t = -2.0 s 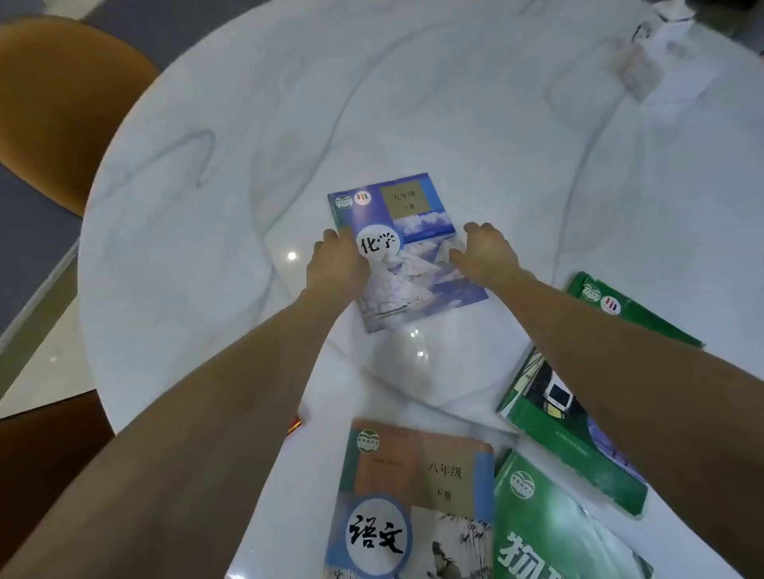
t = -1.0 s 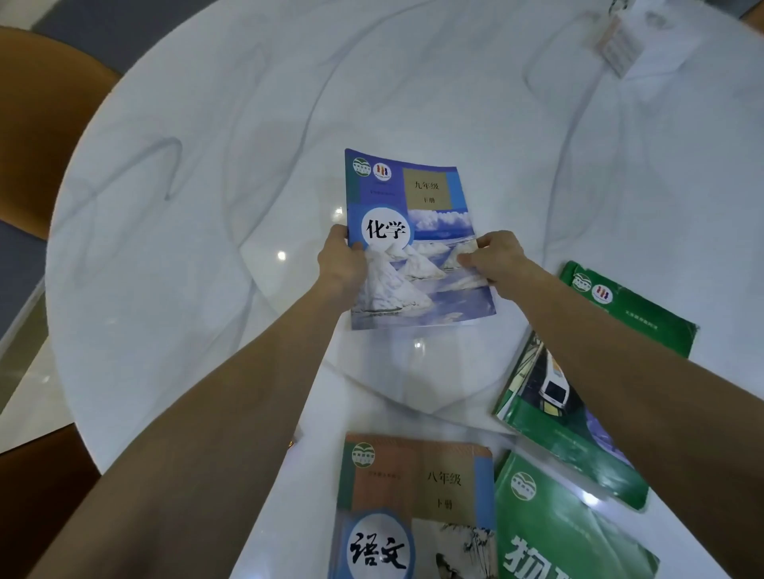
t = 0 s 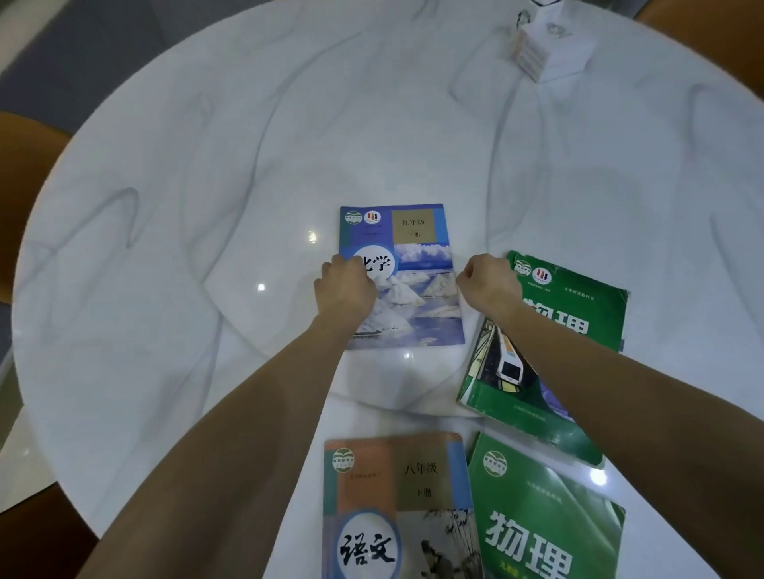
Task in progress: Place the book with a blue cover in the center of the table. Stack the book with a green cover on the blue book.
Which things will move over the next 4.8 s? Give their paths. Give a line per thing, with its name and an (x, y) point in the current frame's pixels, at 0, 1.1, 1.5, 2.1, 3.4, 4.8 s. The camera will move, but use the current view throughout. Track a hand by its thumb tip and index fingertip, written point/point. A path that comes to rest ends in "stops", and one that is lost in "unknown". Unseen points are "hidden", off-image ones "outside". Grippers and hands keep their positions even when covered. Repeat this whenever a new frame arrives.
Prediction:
blue chemistry textbook: (399, 272) (376, 269) (376, 269) (376, 269) hidden hidden
worn dark green physics textbook: (547, 352) (540, 348) (558, 352) (488, 266) (397, 271) (399, 289)
left hand: (358, 275)/(356, 272) (506, 319)/(490, 299) (508, 326)/(505, 328) (423, 253)/(419, 249) (341, 263)/(338, 268) (356, 407)/(348, 387)
right hand: (469, 273)/(469, 281) (600, 369)/(620, 366) (630, 367)/(635, 348) (554, 256)/(556, 236) (447, 267)/(450, 280) (456, 401)/(455, 381)

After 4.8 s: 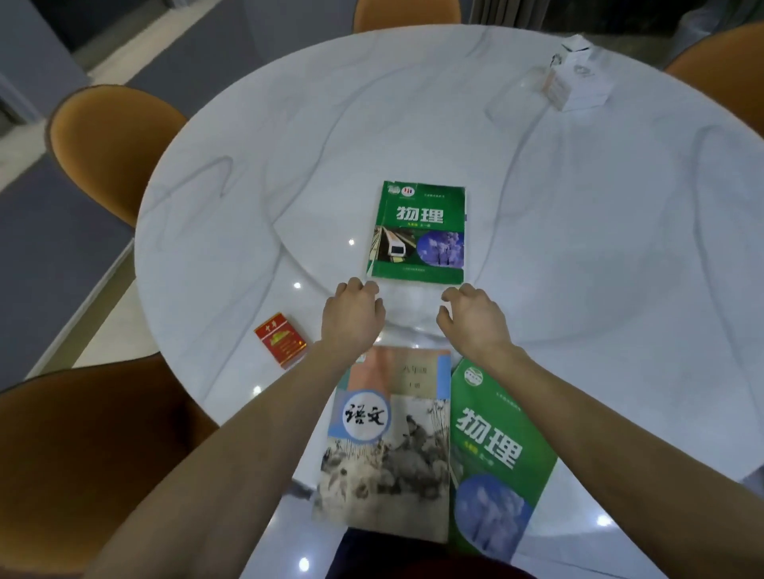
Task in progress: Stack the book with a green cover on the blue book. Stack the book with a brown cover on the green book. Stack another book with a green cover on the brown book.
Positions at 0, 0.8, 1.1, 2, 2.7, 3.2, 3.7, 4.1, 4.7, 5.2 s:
brown Chinese language textbook: (389, 435) (390, 424) (391, 424) (433, 260) (422, 229) (425, 236) (424, 234) stops
bright green physics textbook: (492, 460) (492, 460) (492, 460) (492, 460) (492, 460) (492, 460) (492, 460) (492, 460) (492, 460) (471, 458)
left hand: (375, 296)/(371, 289) (337, 418)/(326, 410) (339, 416)/(340, 411) (376, 244)/(380, 241) (380, 208)/(378, 209) (379, 221)/(378, 231) (378, 221)/(372, 228) (389, 222)/(384, 227) (452, 304)/(448, 299) (450, 413)/(445, 397)
right hand: (447, 303)/(449, 296) (438, 439)/(448, 432) (438, 443)/(437, 446) (489, 263)/(487, 263) (461, 226)/(459, 229) (464, 232)/(463, 243) (462, 233)/(466, 247) (480, 244)/(480, 254) (519, 330)/(520, 326) (542, 468)/(548, 469)

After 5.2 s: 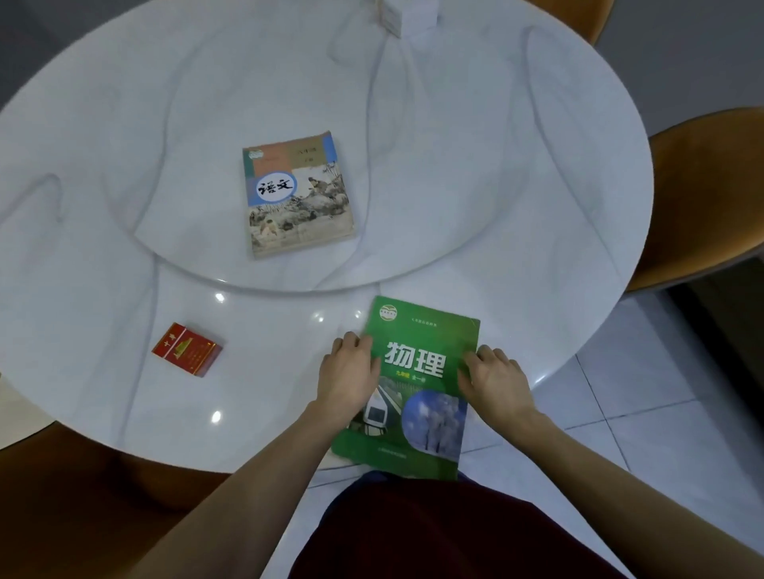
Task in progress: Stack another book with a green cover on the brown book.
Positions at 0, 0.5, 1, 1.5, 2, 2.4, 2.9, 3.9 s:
bright green physics textbook: (411, 384) (411, 387) (423, 374) (377, 294) (311, 200) (303, 194) (302, 195) (299, 189)
left hand: (374, 353)/(367, 340) (372, 364)/(357, 354) (368, 357)/(372, 349) (310, 276)/(312, 270) (245, 193)/(248, 193) (245, 186)/(248, 190) (246, 190)/(250, 198) (242, 191)/(238, 193)
right hand: (463, 366)/(470, 365) (455, 417)/(468, 416) (467, 399)/(471, 393) (417, 294)/(419, 288) (346, 186)/(349, 186) (336, 179)/(337, 184) (344, 184)/(347, 187) (339, 167)/(345, 169)

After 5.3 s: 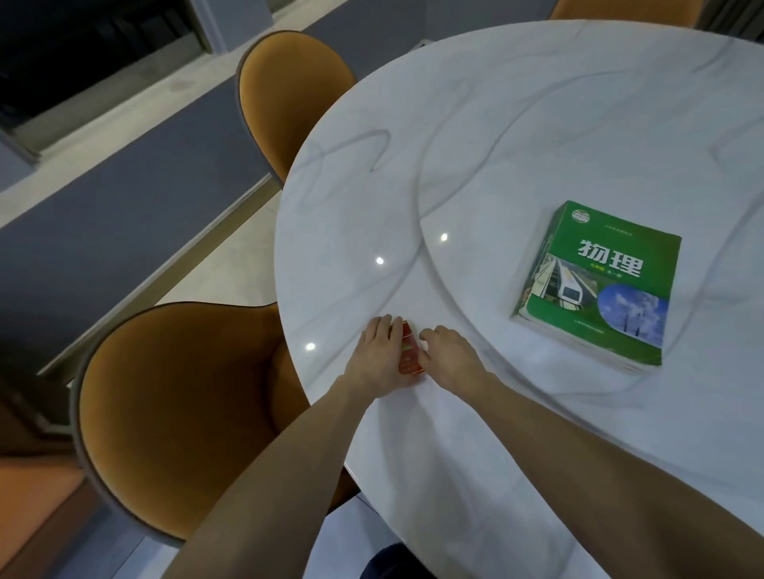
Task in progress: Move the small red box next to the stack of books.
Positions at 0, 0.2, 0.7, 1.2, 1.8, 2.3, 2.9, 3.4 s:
small red box: (408, 350) (408, 352) (454, 327) (596, 343) outside outside outside outside
left hand: (424, 378)/(400, 322) (421, 379)/(404, 329) (461, 356)/(449, 297) (595, 380)/(593, 310) outside outside outside outside
right hand: (420, 343)/(424, 341) (417, 342)/(419, 342) (461, 324)/(462, 315) (602, 343)/(597, 333) outside outside outside outside

